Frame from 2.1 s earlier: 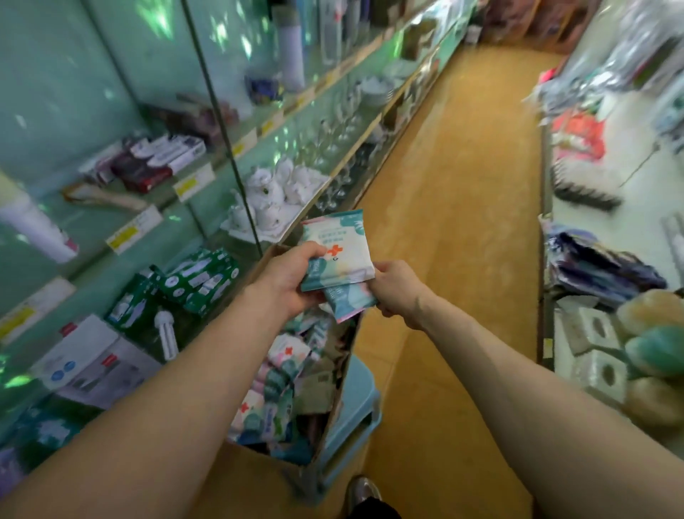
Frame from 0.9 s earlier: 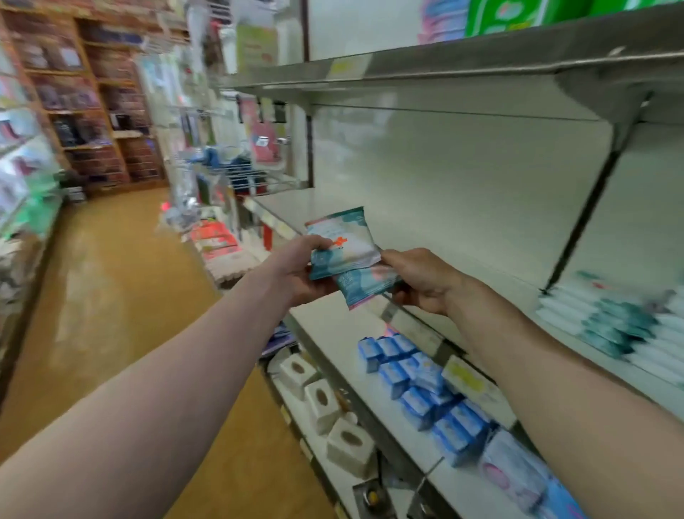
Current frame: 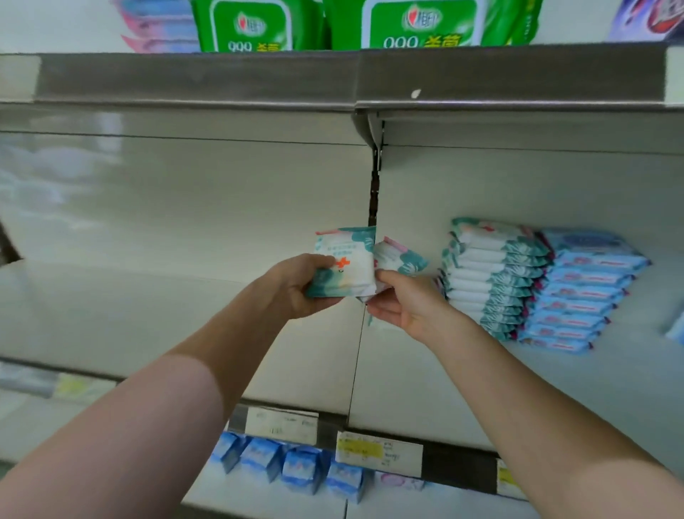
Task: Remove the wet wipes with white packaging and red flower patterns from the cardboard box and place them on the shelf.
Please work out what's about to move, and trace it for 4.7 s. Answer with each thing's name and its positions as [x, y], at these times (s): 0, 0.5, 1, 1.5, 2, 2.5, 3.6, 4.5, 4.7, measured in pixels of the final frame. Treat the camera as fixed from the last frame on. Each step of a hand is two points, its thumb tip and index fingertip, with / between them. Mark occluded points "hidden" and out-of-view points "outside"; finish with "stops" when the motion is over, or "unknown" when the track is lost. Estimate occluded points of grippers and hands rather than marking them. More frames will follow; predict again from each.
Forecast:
white and teal wet wipes pack with red cross: [343, 262] [352, 246] [396, 236] [403, 240] [402, 236] [413, 252] [391, 257] [419, 322] [419, 322]
white and teal wet wipes pack with red cross: [393, 263] [411, 268] [423, 272] [420, 283] [401, 288] stops
left hand: [338, 268]/[340, 269] [361, 259]/[359, 261] [383, 253]/[383, 253] [383, 254]/[381, 253] [384, 255]/[386, 255] [385, 270]/[382, 265] [387, 278]/[383, 251] [193, 396]/[178, 367] outside/[48, 472]
right hand: [372, 276]/[370, 274] [417, 275]/[414, 281] [442, 274]/[438, 295] [437, 273]/[447, 294] [436, 262]/[425, 265] [458, 273]/[450, 278] [423, 270]/[420, 253] [233, 368]/[228, 364] [147, 465]/[141, 471]

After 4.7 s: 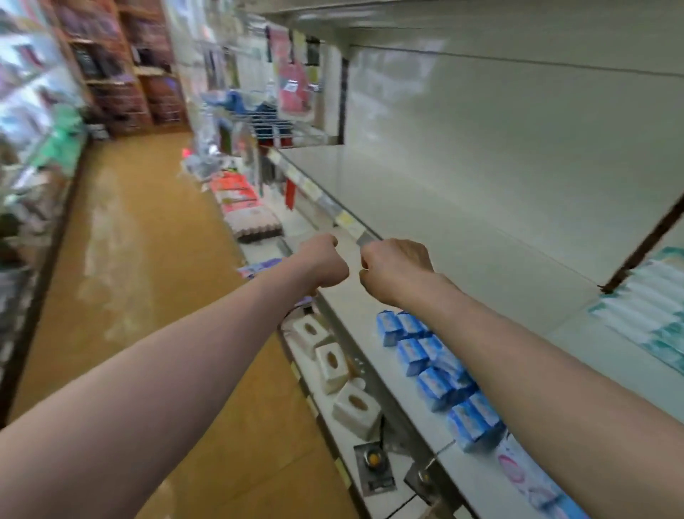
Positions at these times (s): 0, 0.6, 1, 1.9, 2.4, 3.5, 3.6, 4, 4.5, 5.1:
white and teal wet wipes pack with red cross: hidden hidden hidden hidden hidden outside outside outside outside [81, 331]
left hand: [333, 269]/[334, 240] outside outside outside outside outside outside outside outside outside
right hand: [375, 265]/[370, 267] outside outside outside outside outside outside outside outside [105, 332]/[104, 333]

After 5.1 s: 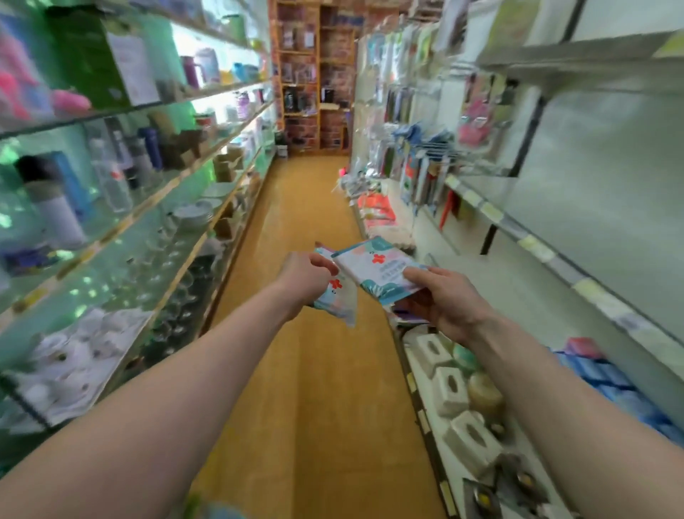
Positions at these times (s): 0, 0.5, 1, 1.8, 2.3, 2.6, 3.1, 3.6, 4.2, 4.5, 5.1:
white and teal wet wipes pack with red cross: [335, 289] [560, 258] outside outside outside outside outside outside outside outside outside
white and teal wet wipes pack with red cross: [381, 270] [666, 251] outside outside outside outside outside outside stops
left hand: [317, 274]/[339, 275] [558, 237]/[586, 240] outside outside outside outside outside outside outside outside outside
right hand: [400, 272]/[396, 274] outside outside outside outside outside outside outside outside outside outside

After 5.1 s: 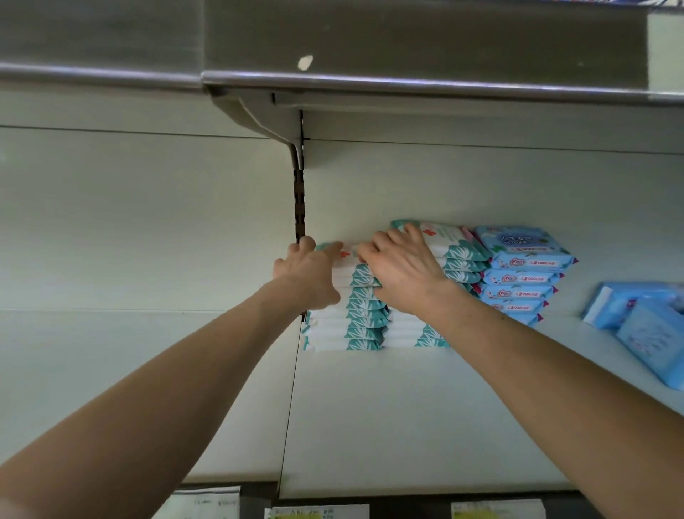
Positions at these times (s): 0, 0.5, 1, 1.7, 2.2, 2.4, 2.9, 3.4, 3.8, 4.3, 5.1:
left hand: [333, 290]/[339, 237] [317, 278]/[322, 254] [264, 299]/[268, 262] outside unknown
right hand: [380, 276]/[360, 247] [389, 268]/[370, 252] [320, 285]/[312, 279] outside unknown

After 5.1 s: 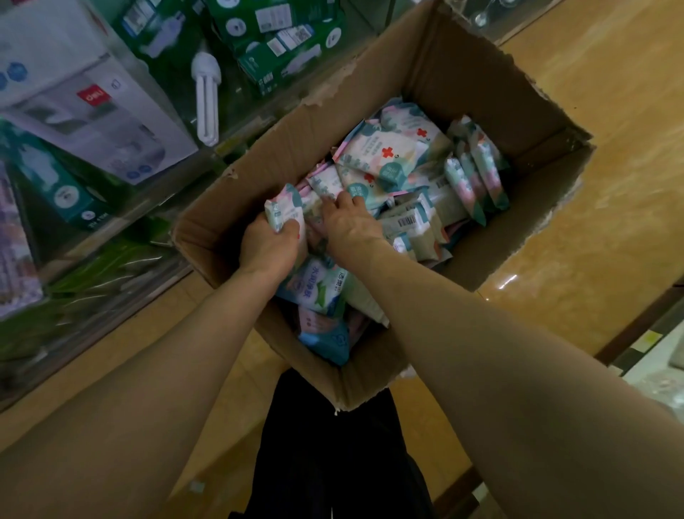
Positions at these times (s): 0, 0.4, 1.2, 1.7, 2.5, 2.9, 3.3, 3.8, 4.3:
white and teal wet wipes pack with red cross: [328, 187] [327, 185] [645, 2] hidden hidden hidden hidden hidden hidden
white and teal wet wipes pack with red cross: [285, 215] [288, 210] outside hidden hidden hidden hidden hidden hidden
left hand: [290, 217]/[280, 209] [290, 219]/[279, 208] outside/[517, 18] unknown
right hand: [329, 237]/[330, 195] [339, 219]/[339, 190] outside unknown

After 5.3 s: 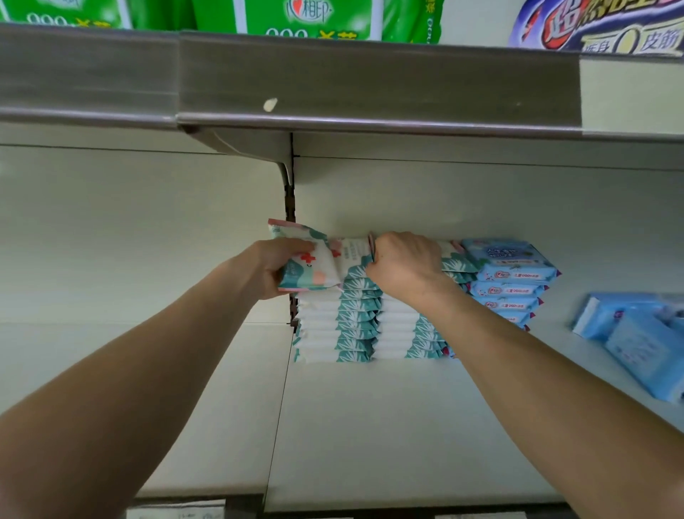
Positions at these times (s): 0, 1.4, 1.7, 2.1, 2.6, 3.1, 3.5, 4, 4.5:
white and teal wet wipes pack with red cross: [353, 258] [342, 275] [342, 275] [342, 275] [342, 275] [342, 275] [342, 275] hidden hidden
white and teal wet wipes pack with red cross: [306, 258] [347, 245] [344, 247] [340, 251] [342, 250] [340, 247] [340, 247] hidden hidden
left hand: [316, 256]/[316, 254] [326, 245]/[322, 231] [318, 244]/[304, 235] [336, 251]/[310, 255] [331, 262]/[329, 245] [265, 281]/[260, 244] [125, 401]/[111, 337] unknown
right hand: [379, 255]/[381, 256] [375, 248]/[378, 247] [373, 242]/[385, 252] [367, 273]/[349, 240] [361, 260]/[356, 244] [308, 288]/[302, 278] [195, 381]/[184, 377] unknown

